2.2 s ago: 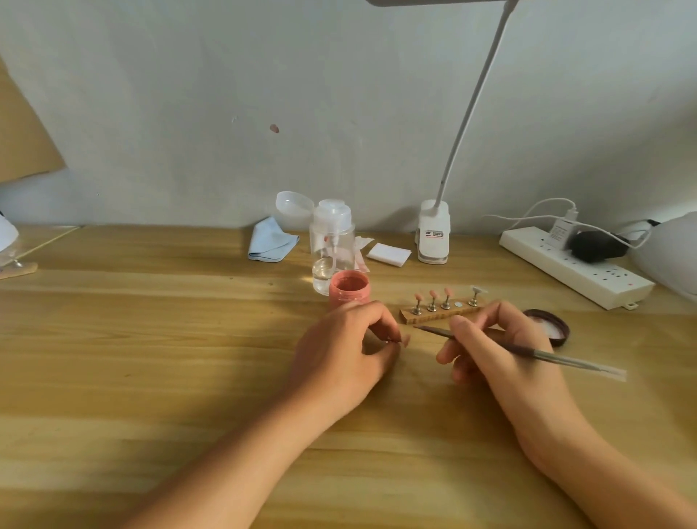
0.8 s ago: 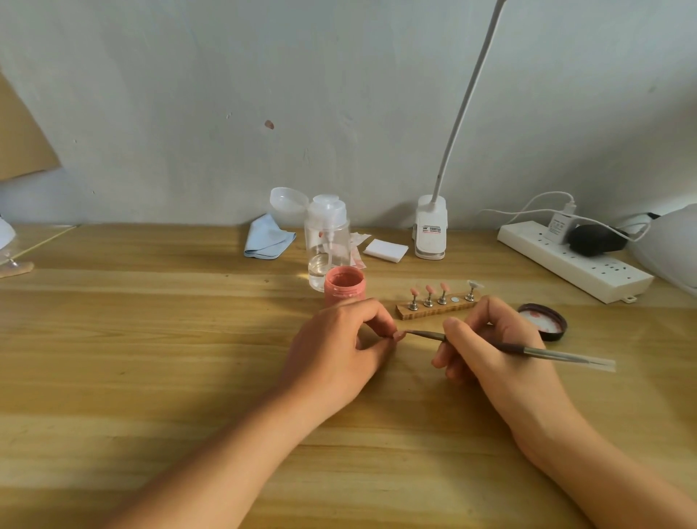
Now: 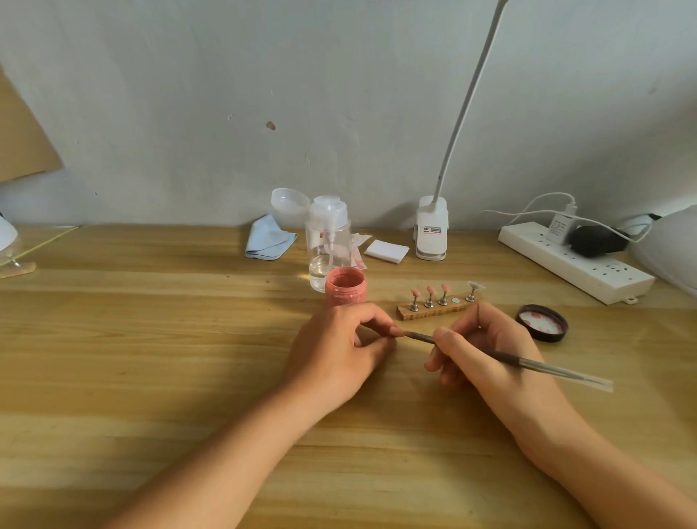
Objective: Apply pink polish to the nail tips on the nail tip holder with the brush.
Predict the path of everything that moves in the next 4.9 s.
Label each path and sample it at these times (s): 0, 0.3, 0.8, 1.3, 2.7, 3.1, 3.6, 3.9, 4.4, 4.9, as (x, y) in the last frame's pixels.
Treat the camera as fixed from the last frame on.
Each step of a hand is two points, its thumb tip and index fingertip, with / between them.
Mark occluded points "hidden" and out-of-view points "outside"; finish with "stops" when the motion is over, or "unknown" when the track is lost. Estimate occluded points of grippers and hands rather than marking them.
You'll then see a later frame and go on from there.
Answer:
nail brush: (505, 358) (512, 357) (441, 274) (396, 255) (513, 348) (512, 348) (513, 347) (516, 346) (515, 347) (532, 347)
right hand: (434, 331)/(444, 340) (441, 325)/(450, 333) (405, 263)/(407, 265) (371, 250)/(382, 257) (454, 331)/(468, 341) (455, 328)/(470, 341) (455, 321)/(471, 337) (457, 320)/(473, 337) (455, 321)/(469, 338) (471, 306)/(481, 331)

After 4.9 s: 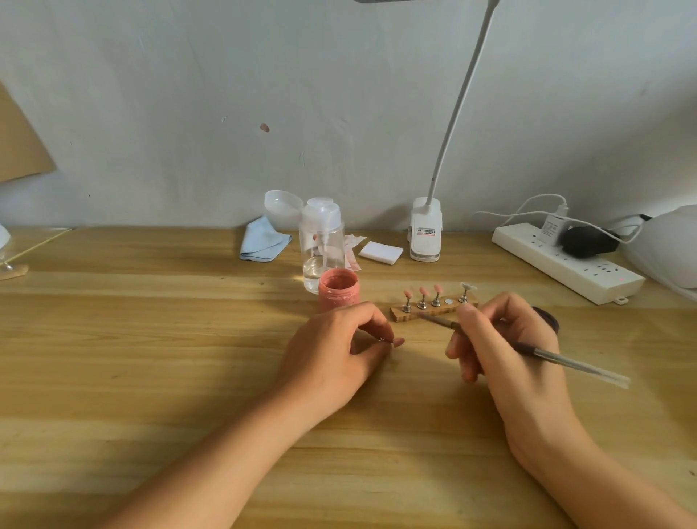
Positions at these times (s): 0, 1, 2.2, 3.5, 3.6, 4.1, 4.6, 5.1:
nail brush: (522, 348) (494, 362) (528, 333) (499, 341) (501, 342) (493, 350) (481, 376) (464, 388)
wooden nail tip holder: (432, 310) (432, 310) (437, 320) (440, 325) (441, 325) (436, 315) stops
nail tip on metal stand: (394, 342) (434, 327) (500, 307) (472, 319) (474, 319) (456, 304) (473, 291) (473, 291)
nail tip on metal stand: (466, 292) hidden (471, 315) (477, 322) (479, 322) (462, 312) (435, 324) (416, 339)
left hand: (395, 345)/(390, 341) (422, 326)/(429, 317) (406, 328)/(408, 314) (403, 329)/(409, 312) (404, 327)/(405, 310) (409, 306)/(401, 294) (409, 226)/(434, 236) (446, 233)/(453, 254)
right hand: (461, 307)/(472, 332) (422, 337)/(456, 310) (483, 312)/(505, 283) (492, 327)/(489, 306) (492, 321)/(488, 306) (467, 310)/(476, 297) (444, 321)/(462, 311) (426, 337)/(438, 325)

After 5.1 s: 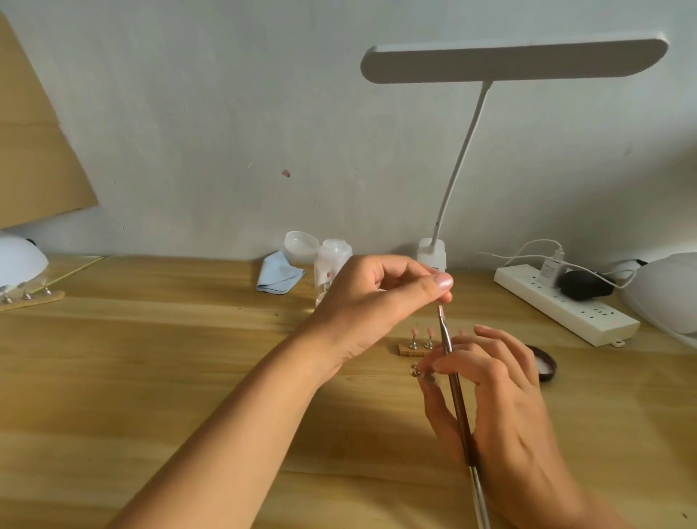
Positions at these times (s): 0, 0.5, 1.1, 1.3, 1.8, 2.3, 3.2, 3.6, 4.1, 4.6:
nail brush: (463, 420) (465, 421) (469, 406) (502, 383) (456, 400) (464, 400) (488, 387) (500, 347) (467, 346) (489, 367)
pink polish jar: (363, 320) (363, 320) (363, 320) (363, 320) (363, 320) (394, 350) (412, 364) stops
wooden nail tip holder: (427, 351) (427, 351) (427, 351) (427, 351) (433, 344) (441, 347) stops
nail tip on metal stand: (420, 373) (418, 375) (427, 367) (394, 312) (349, 350) (370, 346) (393, 342) (389, 342) (387, 344) (385, 337)
left hand: (447, 279)/(452, 298) (403, 329)/(417, 319) (419, 375)/(430, 366) (387, 324)/(399, 324) (343, 358)/(356, 356) (365, 363)/(373, 356) (387, 357)/(401, 353) (389, 355)/(400, 349) (387, 356)/(401, 352) (381, 350)/(394, 343)
right hand: (429, 372)/(439, 361) (424, 374)/(441, 360) (423, 382)/(455, 350) (469, 372)/(497, 338) (411, 404)/(433, 357) (420, 381)/(430, 357) (451, 346)/(429, 309) (460, 346)/(451, 343) (436, 358)/(443, 353) (449, 352)/(461, 353)

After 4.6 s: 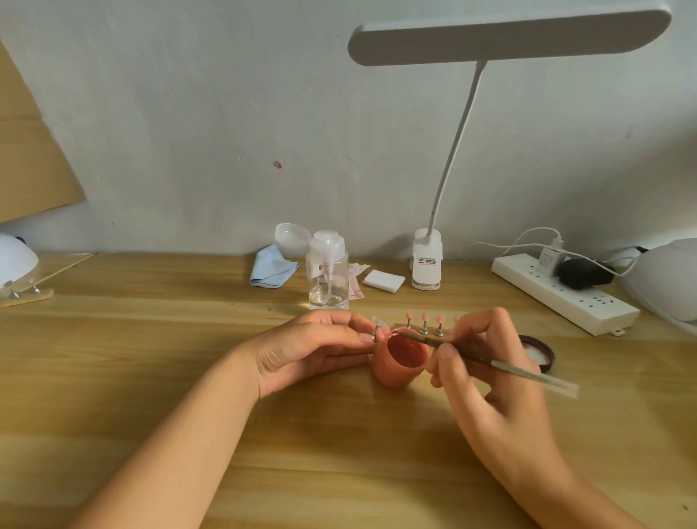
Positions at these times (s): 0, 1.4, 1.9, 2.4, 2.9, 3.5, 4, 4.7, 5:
nail brush: (482, 360) (514, 339) (520, 340) (515, 339) (510, 338) stops
pink polish jar: (400, 359) (371, 320) stops
nail tip on metal stand: (377, 330) (408, 385) (419, 357) (412, 365) stops
left hand: (373, 343)/(387, 336) (410, 386)/(421, 382) (422, 369)/(421, 359) (418, 368)/(417, 362) (405, 332)/(412, 329) (423, 333)/(423, 337) (385, 304)/(389, 307) (285, 331)/(294, 323) (274, 340)/(235, 306)
right hand: (442, 345)/(454, 345) (506, 330)/(498, 328) (504, 328)/(501, 330) (500, 330)/(498, 330) (498, 329)/(496, 329) (497, 328)/(495, 332) (501, 330)/(498, 333) stops

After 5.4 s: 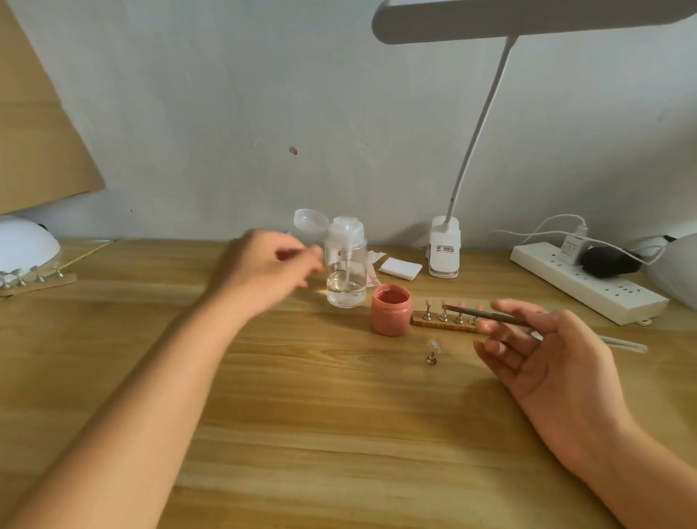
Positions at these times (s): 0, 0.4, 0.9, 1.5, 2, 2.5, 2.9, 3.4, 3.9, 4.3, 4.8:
nail brush: (542, 326) (560, 335) (538, 343) (566, 344) (436, 264) (529, 316) (530, 363) (531, 369) (526, 373) (532, 369) (536, 370)
nail tip on metal stand: (432, 352) (432, 352) (432, 345) (434, 344) (423, 339) (427, 344) stops
left hand: (324, 248)/(319, 269) (437, 363)/(413, 349) (439, 354)/(429, 350) (439, 352)/(434, 352) (424, 342)/(427, 336) (430, 345)/(436, 349) stops
right hand: (521, 316)/(496, 307) (501, 317)/(499, 321) (478, 335)/(479, 341) (505, 311)/(508, 306) (413, 273)/(413, 276) (488, 301)/(471, 306) (466, 341)/(467, 346) (464, 349)/(469, 350) (457, 351)/(465, 351) (467, 349)/(471, 349) (464, 348)/(470, 349)

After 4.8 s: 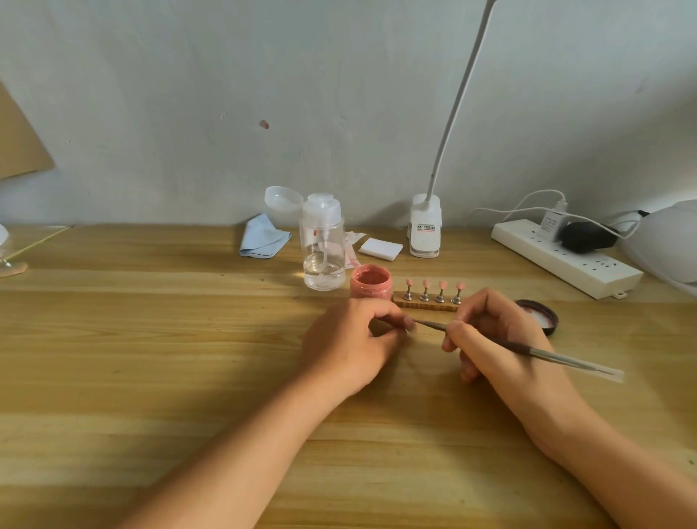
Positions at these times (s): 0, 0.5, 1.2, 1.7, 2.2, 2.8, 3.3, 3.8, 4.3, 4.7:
nail brush: (517, 347) (512, 349) (406, 248) (516, 324) (506, 335) (508, 340) stops
right hand: (445, 328)/(451, 329) (445, 323)/(452, 325) (378, 256)/(386, 274) (470, 303)/(458, 310) (451, 318)/(453, 323) (454, 323)/(455, 325) stops

